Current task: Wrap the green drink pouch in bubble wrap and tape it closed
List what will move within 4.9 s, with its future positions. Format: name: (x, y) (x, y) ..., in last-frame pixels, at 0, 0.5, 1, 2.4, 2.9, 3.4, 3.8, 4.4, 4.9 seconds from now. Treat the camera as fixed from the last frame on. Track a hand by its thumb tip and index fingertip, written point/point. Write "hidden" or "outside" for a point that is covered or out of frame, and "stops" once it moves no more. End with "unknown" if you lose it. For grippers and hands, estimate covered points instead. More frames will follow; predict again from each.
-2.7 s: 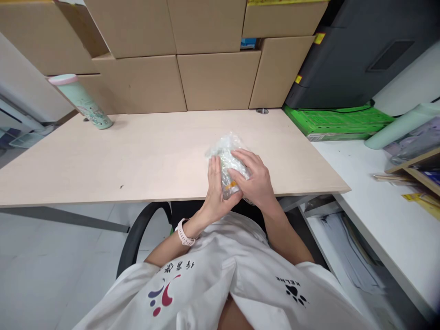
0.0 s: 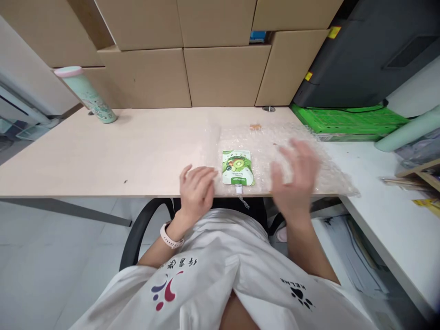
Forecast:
green drink pouch: (237, 168) (236, 168) (225, 157) (209, 150) (207, 170) (209, 168) (210, 167) (236, 160) (236, 162)
clear bubble wrap sheet: (275, 158) (275, 158) (275, 158) (275, 158) (275, 158) (275, 158) (256, 159) (277, 155) (278, 155)
left hand: (203, 179)/(206, 169) (212, 198)/(215, 182) (223, 199)/(224, 185) (203, 190)/(193, 172) (185, 181)/(180, 167) (183, 181)/(183, 169) (190, 178)/(194, 168) (255, 180)/(260, 168) (257, 188)/(258, 186)
right hand: (295, 164)/(306, 143) (241, 191)/(238, 177) (233, 164)/(232, 153) (214, 161)/(205, 161) (214, 186)/(209, 191) (206, 190)/(206, 191) (202, 202)/(208, 179) (248, 182)/(245, 179) (258, 164)/(252, 159)

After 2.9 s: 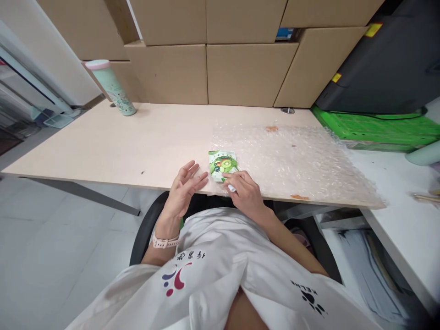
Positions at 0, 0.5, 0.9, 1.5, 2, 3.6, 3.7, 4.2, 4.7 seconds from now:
green drink pouch: (223, 167) (224, 166) (227, 164) (253, 159) (252, 162) (256, 167) (256, 167) (256, 173) (236, 162)
clear bubble wrap sheet: (287, 162) (287, 162) (282, 159) (300, 158) (299, 157) (285, 161) (285, 161) (283, 161) (267, 152)
left hand: (202, 176)/(196, 162) (199, 176)/(198, 165) (206, 174)/(209, 164) (272, 181)/(278, 170) (273, 190)/(273, 188) (270, 195)/(277, 178) (273, 197)/(279, 181) (253, 186)/(251, 168) (238, 180)/(226, 158)
right hand: (229, 184)/(223, 188) (220, 187)/(220, 189) (216, 199)/(223, 176) (264, 183)/(260, 180) (276, 165)/(269, 160) (259, 194)/(252, 186) (268, 197)/(259, 191) (272, 186)/(261, 178) (246, 185)/(238, 171)

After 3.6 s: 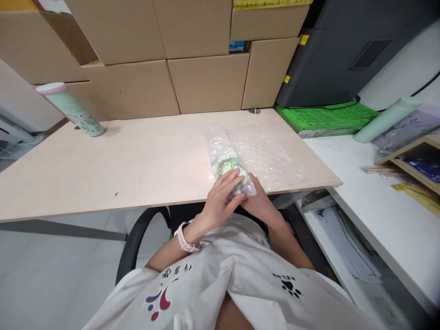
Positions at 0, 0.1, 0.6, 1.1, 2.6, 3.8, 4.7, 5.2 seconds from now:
green drink pouch: (230, 170) (229, 169) (230, 175) (209, 168) (238, 168) (229, 188) (236, 199) (227, 171)
clear bubble wrap sheet: (251, 160) (251, 160) (247, 161) (229, 155) (239, 159) (233, 133) (219, 168) (226, 175)
left hand: (244, 194)/(248, 176) (248, 195)/(251, 179) (229, 188)/(225, 171) (212, 185)/(200, 166) (229, 174)/(222, 162) (229, 187)/(231, 174) (204, 174)/(224, 156) (220, 172)/(219, 161)
right hand: (239, 194)/(231, 187) (246, 195)/(237, 191) (245, 185)/(236, 179) (222, 188)/(214, 176) (247, 180)/(237, 175) (243, 178)/(231, 171) (241, 209)/(238, 202) (228, 181)/(238, 170)

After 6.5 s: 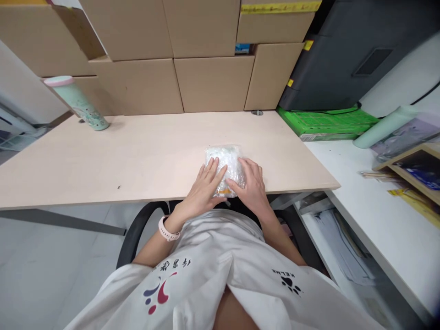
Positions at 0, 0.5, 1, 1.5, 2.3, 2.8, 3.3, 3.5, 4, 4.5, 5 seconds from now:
green drink pouch: (225, 168) (221, 164) (205, 168) (212, 164) (212, 164) (214, 162) (220, 164) (223, 162) (217, 161) (197, 164) (195, 170)
clear bubble wrap sheet: (225, 170) (222, 167) (233, 152) (239, 153) (254, 156) (236, 151) stops
left hand: (225, 197)/(229, 165) (221, 184)/(196, 157) (200, 180)/(191, 163) (201, 175)/(204, 174) (188, 175)/(169, 157) (187, 179)/(185, 169) (206, 193)/(208, 187) (206, 192)/(209, 188) (206, 192)/(209, 187) (204, 194)/(209, 192) (175, 180)/(170, 173)
right hand: (228, 179)/(236, 158) (245, 164)/(247, 164) (269, 152)/(274, 154) (275, 153)/(281, 155) (273, 160)/(273, 153) (214, 183)/(214, 178) (224, 179)/(226, 172) (232, 169)/(237, 157) (224, 166)/(226, 166) (198, 176)/(202, 176) (201, 182)/(202, 183)

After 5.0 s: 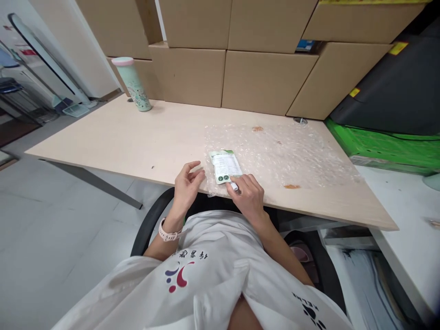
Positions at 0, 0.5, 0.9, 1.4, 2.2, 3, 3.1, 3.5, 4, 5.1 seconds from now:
green drink pouch: (226, 167) (226, 166) (248, 157) (253, 160) (254, 163) (252, 167) (250, 167) (262, 172) (263, 169) (303, 170)
clear bubble wrap sheet: (275, 159) (275, 159) (288, 155) (286, 159) (299, 170) (295, 167) (290, 166) (280, 166) (279, 164) (299, 163)
left hand: (205, 172)/(201, 164) (203, 172)/(203, 164) (254, 172)/(254, 154) (277, 197)/(276, 171) (260, 196)/(268, 192) (243, 172)/(241, 162) (248, 177)/(246, 162) (268, 200)/(272, 178) (271, 196)/(276, 180) (314, 212)/(320, 190)
right hand: (230, 181)/(229, 182) (217, 193)/(229, 178) (251, 173)/(250, 179) (288, 175)/(284, 181) (267, 170)/(266, 165) (267, 174)/(259, 172) (256, 176)/(250, 177) (258, 195)/(253, 181) (291, 189)/(284, 183) (303, 188)/(302, 200)

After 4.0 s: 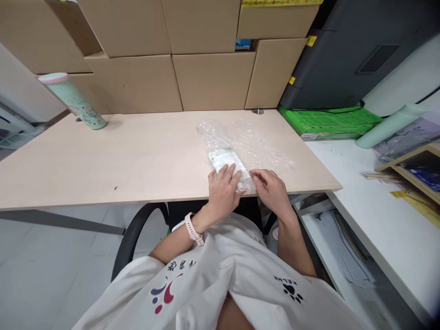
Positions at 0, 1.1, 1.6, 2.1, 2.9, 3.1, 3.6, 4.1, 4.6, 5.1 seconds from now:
green drink pouch: (229, 165) (260, 158) (264, 161) (234, 173) (221, 189) (225, 190) (222, 188) (227, 200) (227, 191) (224, 161)
clear bubble wrap sheet: (243, 157) (258, 152) (258, 154) (232, 163) (223, 181) (227, 182) (221, 177) (211, 161) (224, 193) (225, 167)
left hand: (241, 188)/(242, 172) (274, 194)/(277, 172) (268, 191)/(276, 175) (227, 199)/(244, 191) (215, 209)/(220, 203) (215, 209)/(232, 213) (211, 226)/(237, 214) (200, 165)/(220, 153) (203, 180)/(218, 162) (224, 171)/(208, 150)
right hand: (255, 178)/(250, 173) (265, 174)/(267, 185) (285, 175)/(286, 178) (252, 190)/(254, 194) unknown

